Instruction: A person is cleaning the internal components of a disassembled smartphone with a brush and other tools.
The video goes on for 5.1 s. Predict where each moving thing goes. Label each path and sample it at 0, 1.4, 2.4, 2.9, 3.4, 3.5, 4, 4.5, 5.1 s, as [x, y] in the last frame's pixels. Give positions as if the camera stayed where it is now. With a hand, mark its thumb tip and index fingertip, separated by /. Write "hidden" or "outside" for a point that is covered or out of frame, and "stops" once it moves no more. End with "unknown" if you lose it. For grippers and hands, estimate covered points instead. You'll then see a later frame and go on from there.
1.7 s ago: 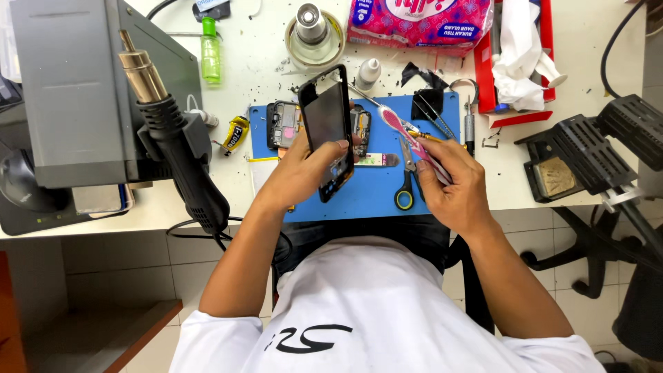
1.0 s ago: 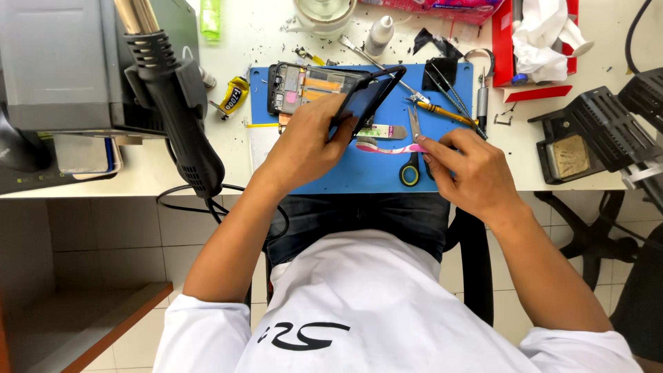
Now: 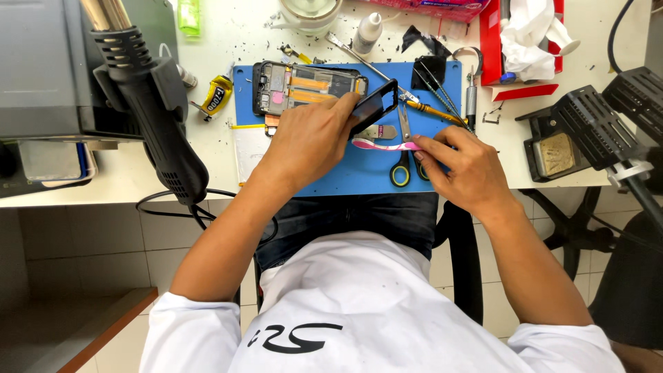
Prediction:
black phone frame with metal plate: [370, 110] [366, 89] [357, 100] [357, 97] [356, 100] [356, 101] [350, 101] [348, 107] [344, 99]
pink and white toothbrush: [407, 147] [397, 19] [407, 26] [407, 23] [405, 19] [404, 20] [402, 23] [423, 20] [428, 19]
left hand: [351, 118]/[349, 113] [330, 45]/[354, 2] [333, 31]/[381, 31] [341, 15]/[389, 25] [325, 34]/[373, 13] [326, 41]/[369, 17] [321, 36]/[365, 10] [324, 39]/[372, 17] [316, 28]/[365, 2]
right hand: [419, 150]/[418, 145] [379, 85]/[385, 71] [381, 71]/[382, 31] [377, 72]/[381, 32] [390, 53]/[383, 34] [397, 50]/[389, 33] [392, 51]/[382, 38] [404, 46]/[387, 38] [436, 40]/[406, 27]

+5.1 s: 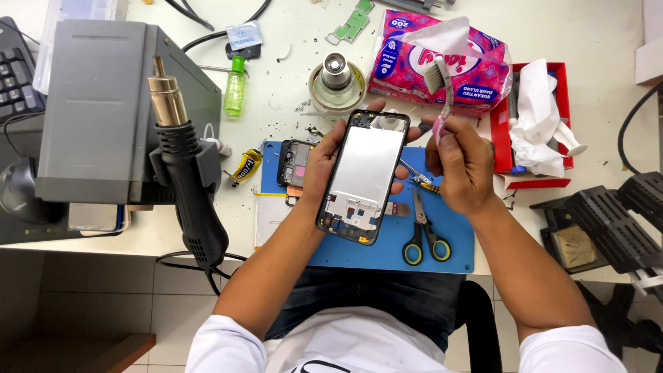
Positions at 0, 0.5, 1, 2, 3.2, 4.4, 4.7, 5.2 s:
black phone frame with metal plate: [364, 177] [357, 173] [341, 141] [337, 146] [413, 146] [381, 168] [385, 166] [379, 164]
pink and white toothbrush: [442, 118] [429, 130] [388, 154] [393, 227] [525, 132] [442, 190] [453, 173] [462, 165]
left hand: [342, 118]/[387, 99] [337, 117]/[381, 97] [281, 110]/[320, 80] [267, 139]/[316, 81] [347, 180]/[400, 143] [384, 147]/[401, 125] [372, 141]/[392, 129] [380, 147]/[399, 132]
right hand: [450, 136]/[423, 122] [436, 143]/[415, 134] [408, 175]/[391, 156] [405, 248]/[394, 225] [471, 155]/[488, 141] [449, 193]/[443, 186] [457, 179]/[454, 175] [469, 170]/[461, 167]

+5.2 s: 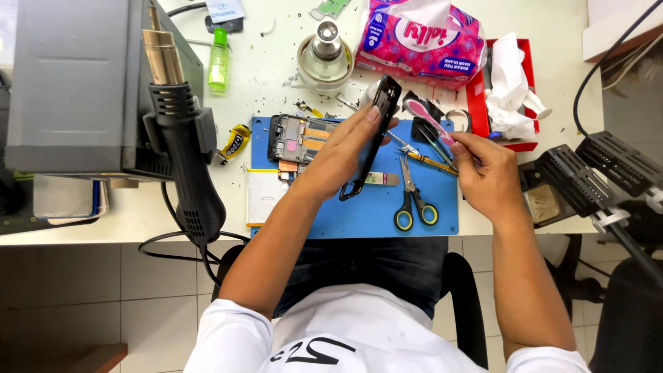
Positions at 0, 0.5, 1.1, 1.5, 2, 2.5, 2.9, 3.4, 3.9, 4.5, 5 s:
black phone frame with metal plate: [372, 137] [365, 129] [366, 152] [358, 149] [356, 137] [340, 128] [372, 146] [381, 142] [366, 145] [367, 150] [365, 156]
pink and white toothbrush: [445, 138] [396, 144] [391, 136] [410, 149] [393, 173] [403, 145] [427, 162] stops
crumpled white tissue: [509, 89] [509, 89] [509, 89] [509, 89] [509, 89] [509, 89] [516, 86] [529, 100] [395, 161] [384, 164] [378, 166]
left hand: [374, 117]/[388, 106] [357, 99]/[357, 68] [365, 121]/[363, 92] [353, 121]/[344, 92] [346, 116]/[332, 88] [322, 110]/[340, 81] [359, 126]/[380, 100] [368, 109]/[393, 102] [349, 134]/[367, 88] [365, 124]/[371, 83] [370, 116]/[369, 82]
right hand: [452, 142]/[444, 140] [405, 157]/[396, 136] [398, 156]/[391, 133] [423, 164]/[417, 139] [405, 191]/[394, 167] [413, 168]/[409, 146] [501, 123]/[520, 100] [497, 123]/[508, 130] [388, 163]/[392, 156] [379, 166]/[382, 161] [376, 161]/[376, 158]

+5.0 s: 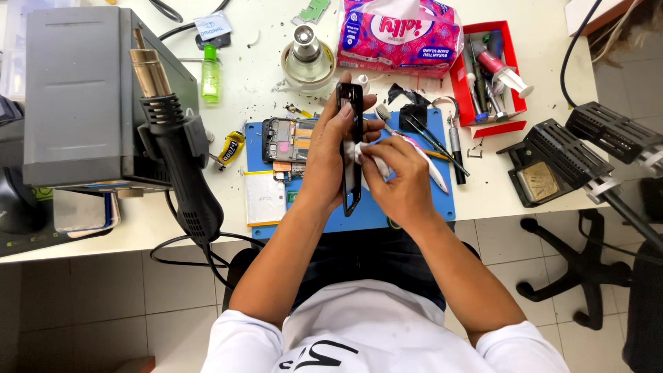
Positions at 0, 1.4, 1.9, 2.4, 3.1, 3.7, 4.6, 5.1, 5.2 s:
black phone frame with metal plate: [351, 148] [323, 127] [323, 104] [326, 108] [321, 119] [323, 121] [336, 141] [346, 137] [342, 135]
crumpled white tissue: [365, 156] [364, 177] [374, 159] [353, 184] [350, 200] [368, 181] [381, 153] [393, 130] [390, 130]
left hand: [350, 108]/[349, 77] [297, 85]/[328, 64] [286, 104]/[356, 79] [290, 138]/[364, 109] [286, 152]/[359, 113] [343, 166]/[332, 122] [349, 152]/[343, 91] [359, 183]/[347, 106] [361, 181]/[343, 108]
right hand: [363, 152]/[363, 150] [360, 173]/[355, 165] [368, 160]/[364, 150] [350, 177]/[344, 172] [341, 184]/[336, 184] [366, 153]/[365, 149] [381, 129]/[380, 125] [383, 115]/[382, 110] [386, 108]/[385, 105]

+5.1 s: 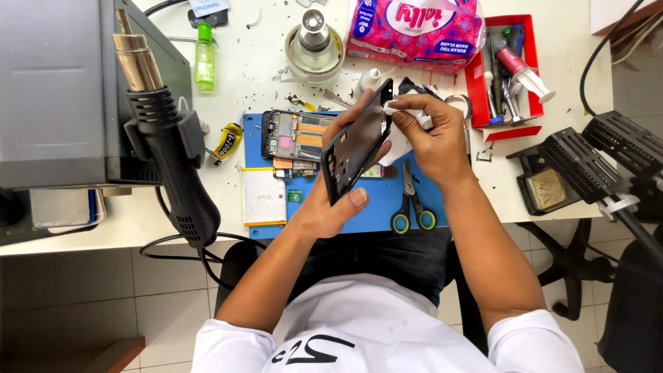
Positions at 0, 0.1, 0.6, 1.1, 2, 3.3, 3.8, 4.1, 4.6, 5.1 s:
black phone frame with metal plate: [357, 142] [353, 139] [352, 143] [354, 146] [349, 147] [335, 139] [340, 132] [348, 133] [373, 123] [359, 99]
crumpled white tissue: [403, 130] [400, 130] [390, 144] [375, 165] [392, 159] [409, 170] [393, 166] [405, 161] [443, 118] [362, 186]
left hand: [370, 194]/[358, 106] [371, 191]/[354, 108] [375, 200]/[351, 119] [367, 198]/[349, 120] [317, 211]/[343, 122] [253, 149]/[318, 93] [264, 116]/[327, 102] [267, 127]/[330, 98] [317, 135]/[355, 103] [312, 139]/[330, 90]
right hand: [393, 112]/[392, 107] [398, 105]/[397, 102] [385, 125]/[382, 123] [373, 158]/[366, 157] [386, 149]/[381, 148] [405, 148]/[400, 146] [396, 134]/[392, 132] [407, 125]/[405, 124] [452, 94]/[446, 92] [368, 179]/[351, 170]

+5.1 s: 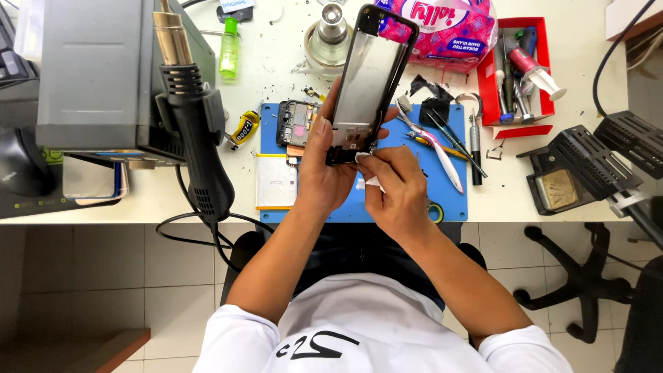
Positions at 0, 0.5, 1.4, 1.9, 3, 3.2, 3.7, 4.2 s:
black phone frame with metal plate: [370, 86] [360, 96] [369, 99] [401, 108] [387, 106] [410, 84] [392, 104] [383, 97]
crumpled white tissue: [370, 172] [361, 180] [373, 175] [398, 188] [437, 145] [459, 107] [445, 134] [446, 133]
left hand: [324, 121]/[343, 79] [319, 140]/[337, 93] [329, 135]/[350, 99] [371, 141]/[385, 106] [341, 117]/[379, 102] [353, 91]/[393, 95] [349, 72]/[379, 101] [338, 85]/[348, 88]
right hand: [376, 165]/[360, 156] [354, 166]/[352, 167] [368, 163]/[365, 166] [392, 166]/[389, 166] [447, 115]/[445, 113] [491, 56]/[481, 49] [437, 96]/[431, 104] [430, 107]/[425, 114]

